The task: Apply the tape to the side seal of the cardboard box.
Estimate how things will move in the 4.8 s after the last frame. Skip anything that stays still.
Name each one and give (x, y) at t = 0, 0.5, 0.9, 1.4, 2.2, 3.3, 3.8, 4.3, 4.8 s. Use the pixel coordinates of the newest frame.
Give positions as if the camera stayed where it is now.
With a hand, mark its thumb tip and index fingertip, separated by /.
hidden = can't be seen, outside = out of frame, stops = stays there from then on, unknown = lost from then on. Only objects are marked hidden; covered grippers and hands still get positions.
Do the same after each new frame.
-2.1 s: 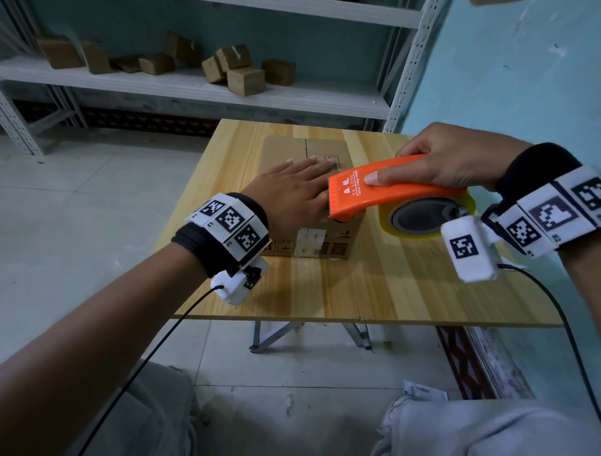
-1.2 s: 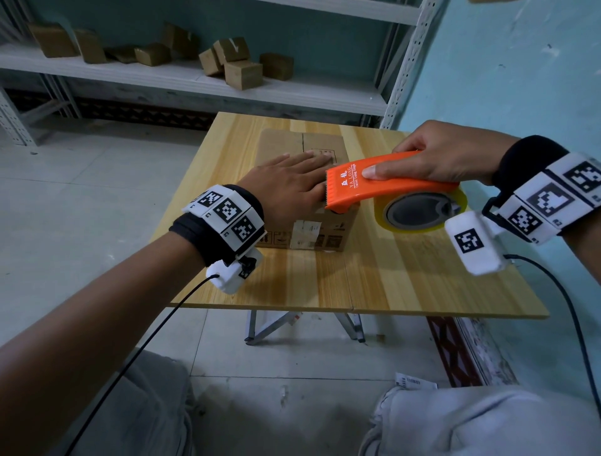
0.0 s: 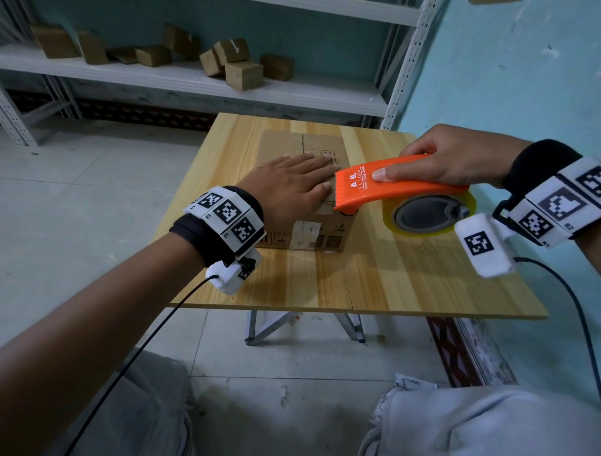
orange tape dispenser: (409, 193) (411, 196) (415, 198) (419, 201) (428, 203) (435, 205) (446, 208) stops
left hand: (312, 210)/(337, 177) (323, 203)/(337, 171) (312, 209)/(335, 177) (314, 206)/(334, 177) (315, 202)/(334, 174) (317, 197)/(335, 168) (320, 197)/(336, 166) (331, 181)/(344, 164) (349, 183)/(350, 167)
right hand: (374, 167)/(391, 186) (377, 169)/(392, 190) (382, 171)/(395, 192) (387, 175)/(401, 196) (395, 177)/(408, 197) (404, 177)/(413, 199) (415, 181)/(426, 203) (410, 182)/(430, 200) (419, 182)/(429, 204)

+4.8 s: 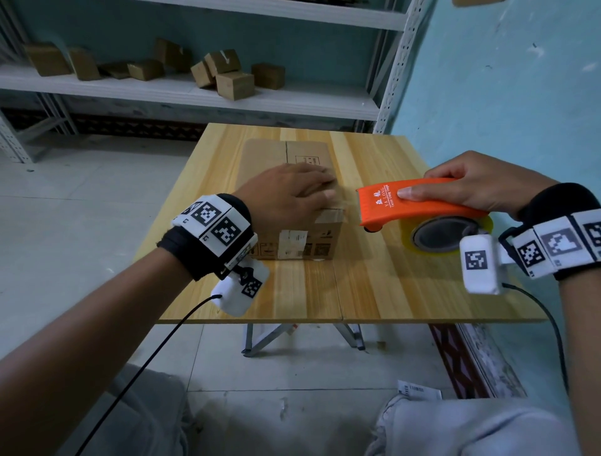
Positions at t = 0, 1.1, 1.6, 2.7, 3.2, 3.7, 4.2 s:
right hand: (402, 186)/(415, 208) (397, 193)/(410, 213) (396, 193)/(406, 212) (399, 195)/(402, 212) (402, 197)/(403, 212) (406, 197)/(403, 211) (408, 197)/(405, 212)

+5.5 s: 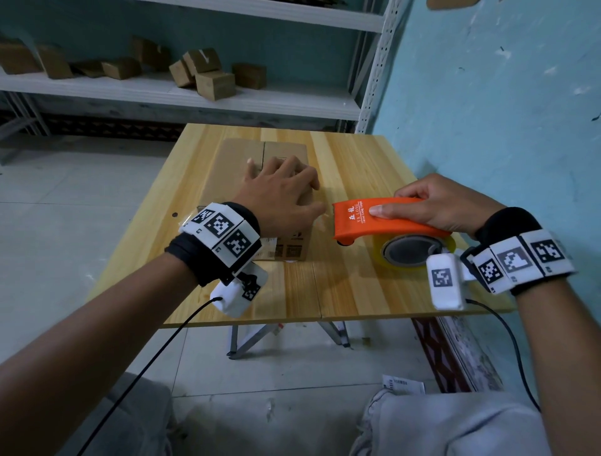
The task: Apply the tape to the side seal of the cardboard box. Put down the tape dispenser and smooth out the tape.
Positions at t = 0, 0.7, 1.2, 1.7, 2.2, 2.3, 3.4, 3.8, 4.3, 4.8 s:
orange tape dispenser: (396, 229) (386, 233) (382, 209) (366, 200) (362, 202) (368, 201) (356, 207) (380, 209) (360, 248) (377, 201)
left hand: (325, 201)/(317, 190) (311, 193)/(321, 171) (313, 197)/(307, 170) (315, 194)/(306, 166) (313, 199)/(305, 174) (313, 197)/(305, 168) (314, 194)/(305, 172) (312, 198)/(306, 172) (310, 192)/(304, 170) (310, 198)/(304, 175)
right hand: (372, 205)/(385, 222) (362, 210)/(378, 228) (342, 195)/(376, 200) (331, 196)/(367, 185) (329, 195)/(367, 176) (334, 197)/(375, 183) (333, 196)/(376, 182) (339, 199)/(384, 189) (355, 231)/(377, 224) (361, 170)/(394, 197)

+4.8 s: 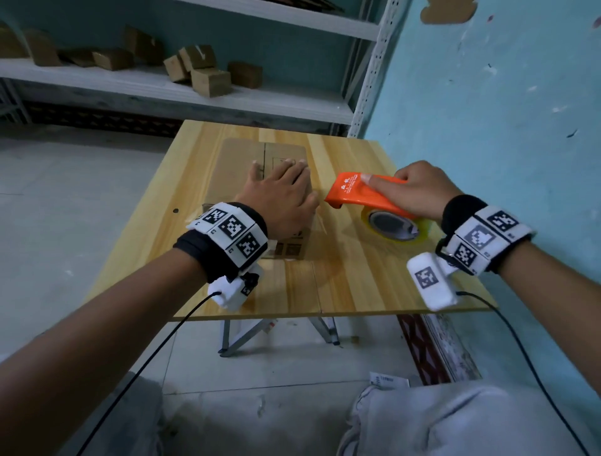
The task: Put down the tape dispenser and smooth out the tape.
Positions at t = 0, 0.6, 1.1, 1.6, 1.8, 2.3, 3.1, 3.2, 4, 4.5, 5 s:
orange tape dispenser: (377, 204) (341, 192) (345, 201) (364, 201) stops
cardboard box with white label: (259, 199) (262, 196) (272, 196) (269, 198) stops
left hand: (315, 199)/(307, 176) (317, 192)/(310, 165) (310, 152)/(307, 130) (240, 115)/(242, 111) (234, 118)/(238, 114) (231, 131)/(247, 138) (254, 176)/(255, 155) (255, 176)/(256, 156) (237, 160)/(252, 157) (254, 178)/(251, 155) (240, 178)/(247, 154)
right hand: (363, 175)/(392, 201) (341, 197)/(354, 191) (342, 173)/(359, 167) (322, 120)/(309, 126) (320, 119)/(306, 125) (326, 128)/(307, 134) (274, 190)/(277, 167) (275, 194)/(279, 169) (291, 176)/(281, 168) (267, 187)/(279, 167) (285, 187)/(281, 169)

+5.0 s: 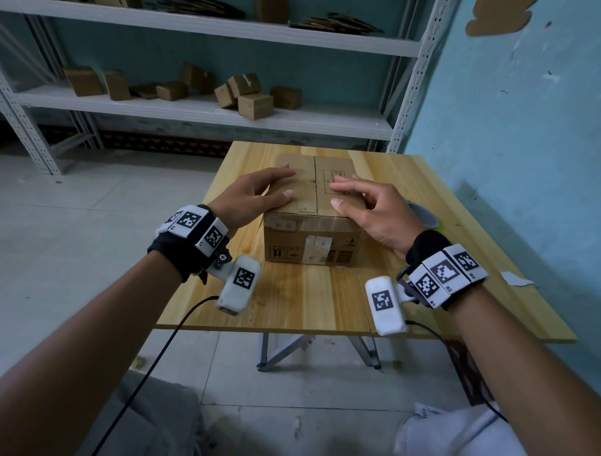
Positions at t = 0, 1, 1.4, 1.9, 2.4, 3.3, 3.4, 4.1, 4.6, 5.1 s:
cardboard box with white label: (314, 211) (318, 211) (326, 209) stops
left hand: (291, 193)/(297, 171) (295, 174)/(303, 173) (292, 179)/(301, 167) (285, 175)/(288, 167) (324, 194)/(318, 173) (306, 194)/(317, 171) (301, 193)/(313, 171) (306, 180)/(303, 168) (308, 193)/(302, 171) (287, 192)/(298, 174)
right hand: (334, 202)/(329, 185) (347, 195)/(341, 185) (358, 185)/(343, 186) (376, 179)/(344, 176) (329, 197)/(337, 180) (365, 205)/(348, 189) (368, 206)/(351, 191) (351, 187)/(349, 178) (354, 199)/(349, 180) (374, 219)/(360, 183)

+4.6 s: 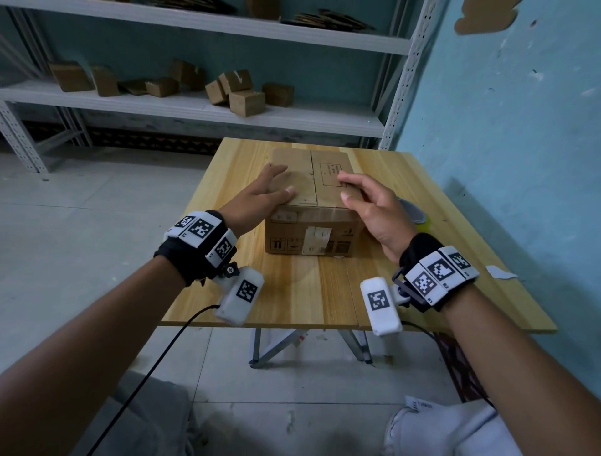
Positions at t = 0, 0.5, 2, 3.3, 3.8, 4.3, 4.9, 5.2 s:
left hand: (295, 188)/(290, 167) (275, 187)/(286, 169) (268, 186)/(280, 170) (260, 189)/(276, 171) (310, 195)/(318, 174) (307, 204)/(312, 175) stops
right hand: (342, 194)/(336, 176) (362, 214)/(348, 179) (362, 199)/(348, 175) (369, 215)/(358, 176) (327, 191)/(317, 178) (325, 198)/(315, 180) (320, 205)/(316, 180) (320, 206)/(316, 180)

